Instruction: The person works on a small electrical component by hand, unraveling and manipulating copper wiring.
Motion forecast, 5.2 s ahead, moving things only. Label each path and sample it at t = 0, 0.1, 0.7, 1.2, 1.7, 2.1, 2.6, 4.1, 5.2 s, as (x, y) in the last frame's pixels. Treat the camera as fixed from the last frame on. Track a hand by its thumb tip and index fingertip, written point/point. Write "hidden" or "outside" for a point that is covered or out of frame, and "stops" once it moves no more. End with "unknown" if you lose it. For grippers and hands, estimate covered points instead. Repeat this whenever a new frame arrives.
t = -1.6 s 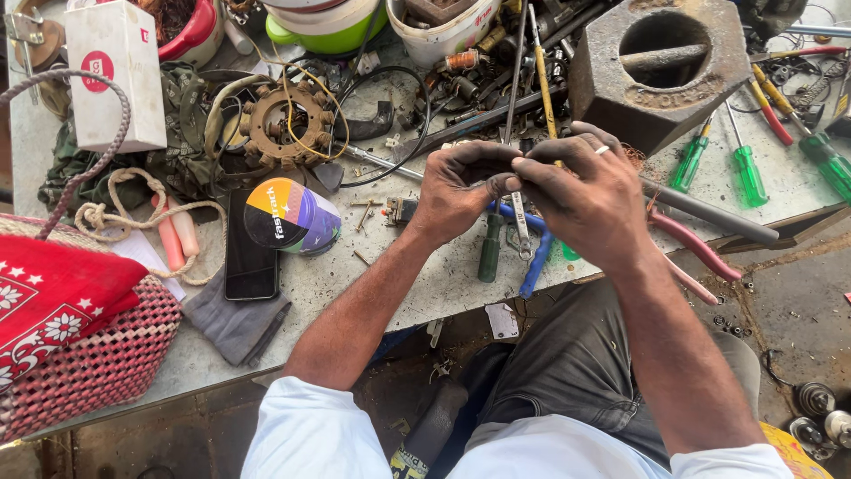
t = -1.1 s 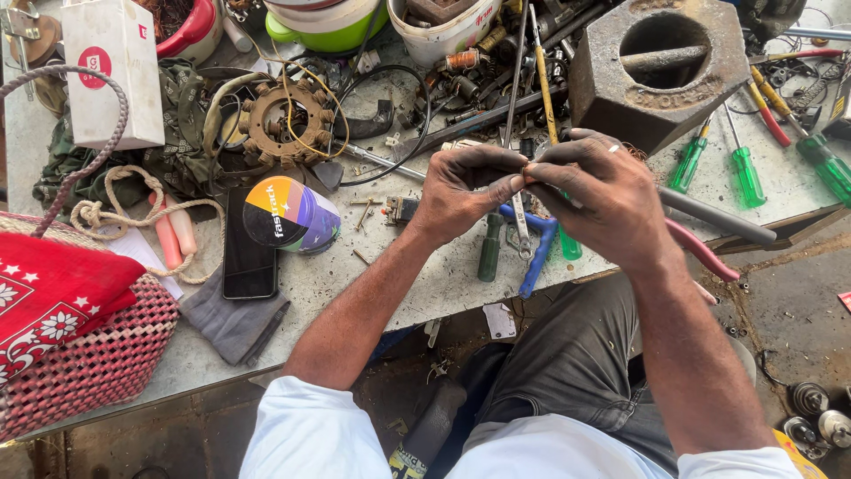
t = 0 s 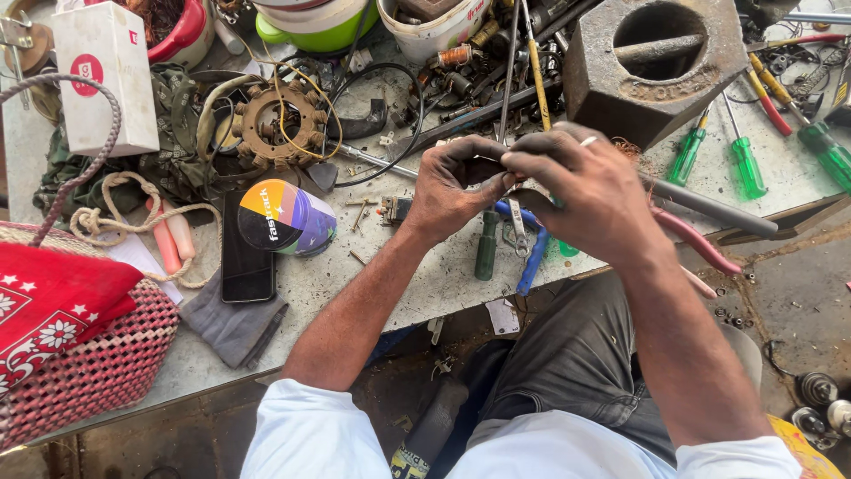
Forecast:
small copper-wound coil: (512, 174) (510, 174) (521, 165) (521, 165) (514, 155) stops
tangle of thin copper wire: hidden hidden hidden (573, 194) (611, 168) (659, 129) (678, 156) (665, 143) (655, 147)
left hand: (512, 181)/(510, 161) (511, 181)/(510, 161) (511, 181)/(506, 160) (507, 182)/(507, 162) (501, 172)/(500, 148) (498, 170)/(496, 146) (500, 176)/(499, 150) (504, 175)/(499, 151) (500, 164)/(504, 145)
right hand: (515, 193)/(509, 160) (506, 184)/(504, 162) (542, 196)/(542, 149) (558, 158)/(564, 160) (619, 131)/(617, 139) (705, 95)/(694, 91) (534, 153)/(535, 147) (529, 160)/(538, 152) (523, 158)/(526, 130)

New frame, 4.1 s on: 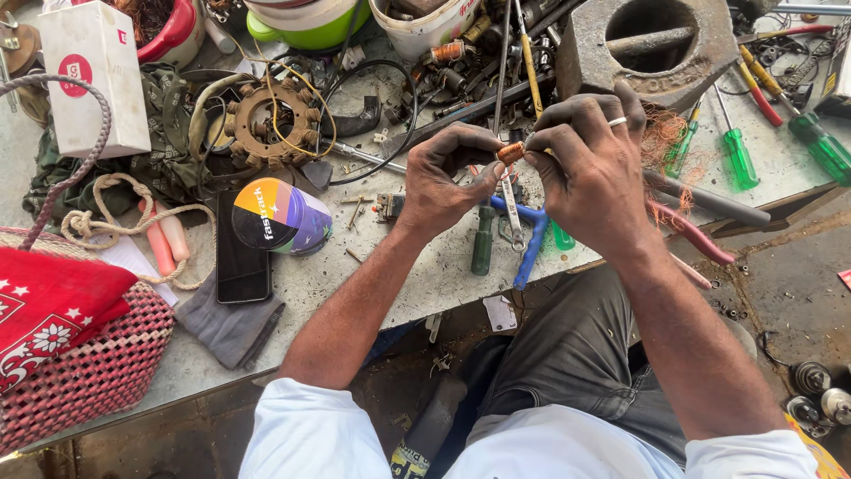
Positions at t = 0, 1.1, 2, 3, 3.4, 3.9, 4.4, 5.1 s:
tangle of thin copper wire: (664, 136) (653, 140) (629, 148) (639, 156) (643, 159) (676, 148) (647, 137) (608, 179)
right hand: (526, 155)/(535, 147) (521, 154)/(523, 125) (639, 90)/(633, 93) (571, 145)/(571, 145) (649, 125)/(641, 91) (547, 168)/(535, 156) (668, 101)/(657, 91) (615, 143)/(609, 145)

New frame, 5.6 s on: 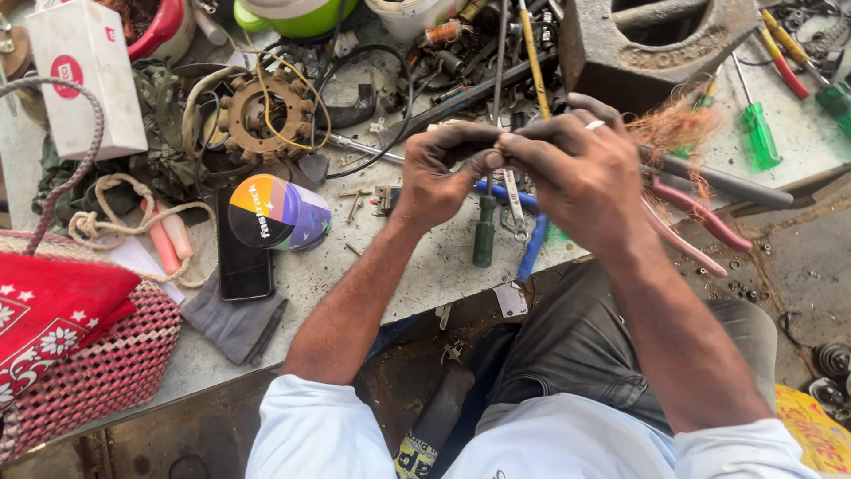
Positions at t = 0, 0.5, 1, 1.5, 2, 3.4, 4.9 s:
small copper-wound coil: (506, 138) (506, 137) (507, 153) (520, 144) (513, 133) (522, 171) (514, 174)
tangle of thin copper wire: (673, 130) (619, 150) (645, 181) (707, 159) (637, 165) (635, 176) (635, 176)
left hand: (501, 160)/(504, 138) (494, 154)/(495, 134) (504, 164)/(507, 140) (507, 160)/(509, 139) (502, 153)/(501, 131) (506, 179)/(511, 157) (514, 199)/(512, 167)
right hand: (510, 156)/(502, 141) (664, 107)/(660, 108) (516, 166)/(511, 153) (578, 135)/(577, 145) (699, 101)/(687, 105) (526, 183)/(526, 170) (524, 189)/(527, 167)

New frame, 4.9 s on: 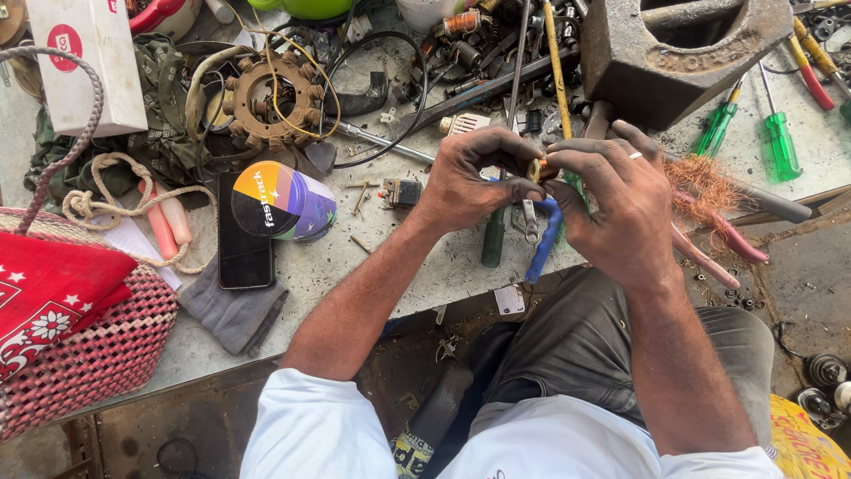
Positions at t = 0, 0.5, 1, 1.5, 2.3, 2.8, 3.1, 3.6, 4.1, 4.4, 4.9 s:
left hand: (537, 195)/(537, 161) (545, 203)/(543, 168) (541, 189)/(542, 155) (533, 178)/(538, 151) (532, 177)/(537, 154) (531, 177)/(535, 155) (531, 171)/(534, 151) (534, 176)/(536, 154) (533, 173)/(534, 152) (538, 177)/(538, 155) (529, 170)/(533, 152)
right hand: (548, 185)/(554, 163) (552, 170)/(557, 164) (586, 149)/(588, 137) (544, 183)/(545, 151) (538, 183)/(541, 154) (538, 190)/(544, 153) (573, 180)/(580, 147) (560, 187)/(563, 154) (582, 173)/(588, 154) (547, 185)/(547, 155) (536, 185)/(542, 146)

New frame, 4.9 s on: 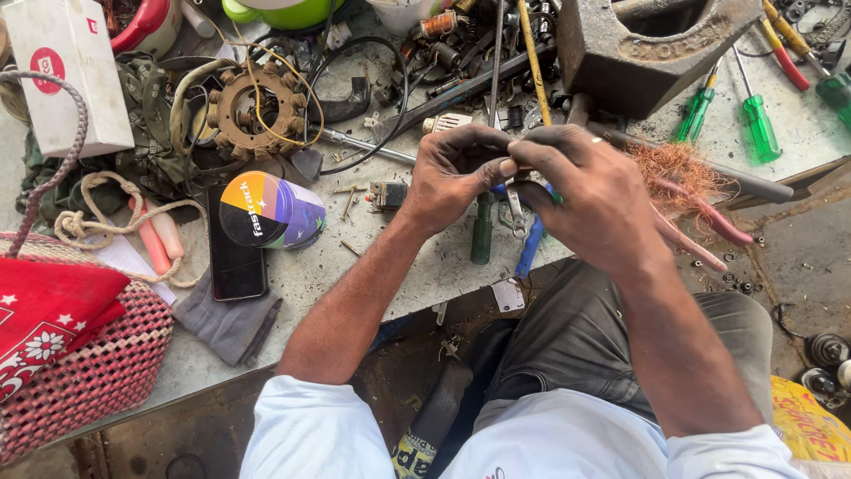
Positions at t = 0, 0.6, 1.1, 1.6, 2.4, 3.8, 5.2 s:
right hand: (517, 183)/(520, 145) (541, 169)/(545, 156) (532, 178)/(542, 131) (552, 169)/(553, 158) (523, 174)/(521, 138) (542, 172)/(541, 155) (549, 177)/(546, 163)

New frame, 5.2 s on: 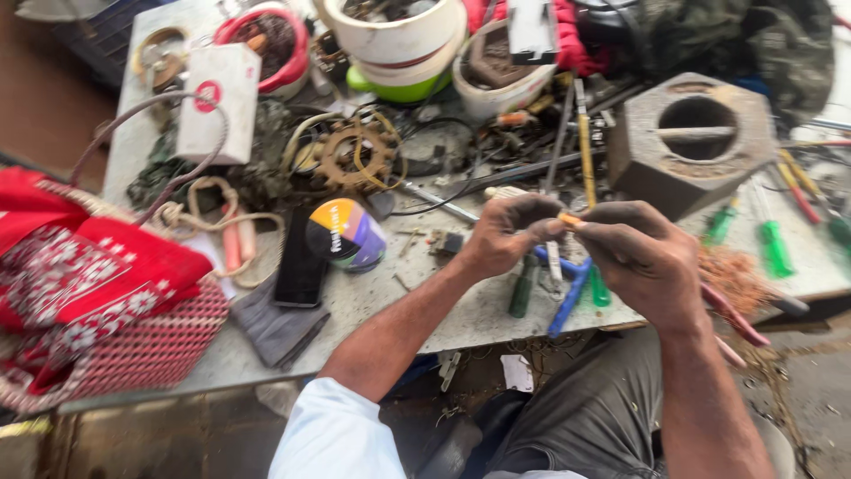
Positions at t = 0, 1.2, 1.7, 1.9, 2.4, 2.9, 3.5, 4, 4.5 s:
left hand: (555, 227)/(564, 215) (551, 228)/(554, 216) (559, 230)/(564, 215) (557, 229)/(562, 216) (557, 231)/(564, 214) (559, 230)/(560, 213) (562, 243)/(566, 218) (565, 243)/(568, 221) (562, 235)/(565, 219)
right hand: (583, 238)/(582, 224) (579, 248)/(579, 219) (576, 233)/(580, 216) (564, 247)/(571, 214) (568, 239)/(571, 221) (598, 244)/(595, 203) (624, 233)/(628, 221) (578, 235)/(581, 213) (572, 246)/(577, 219)

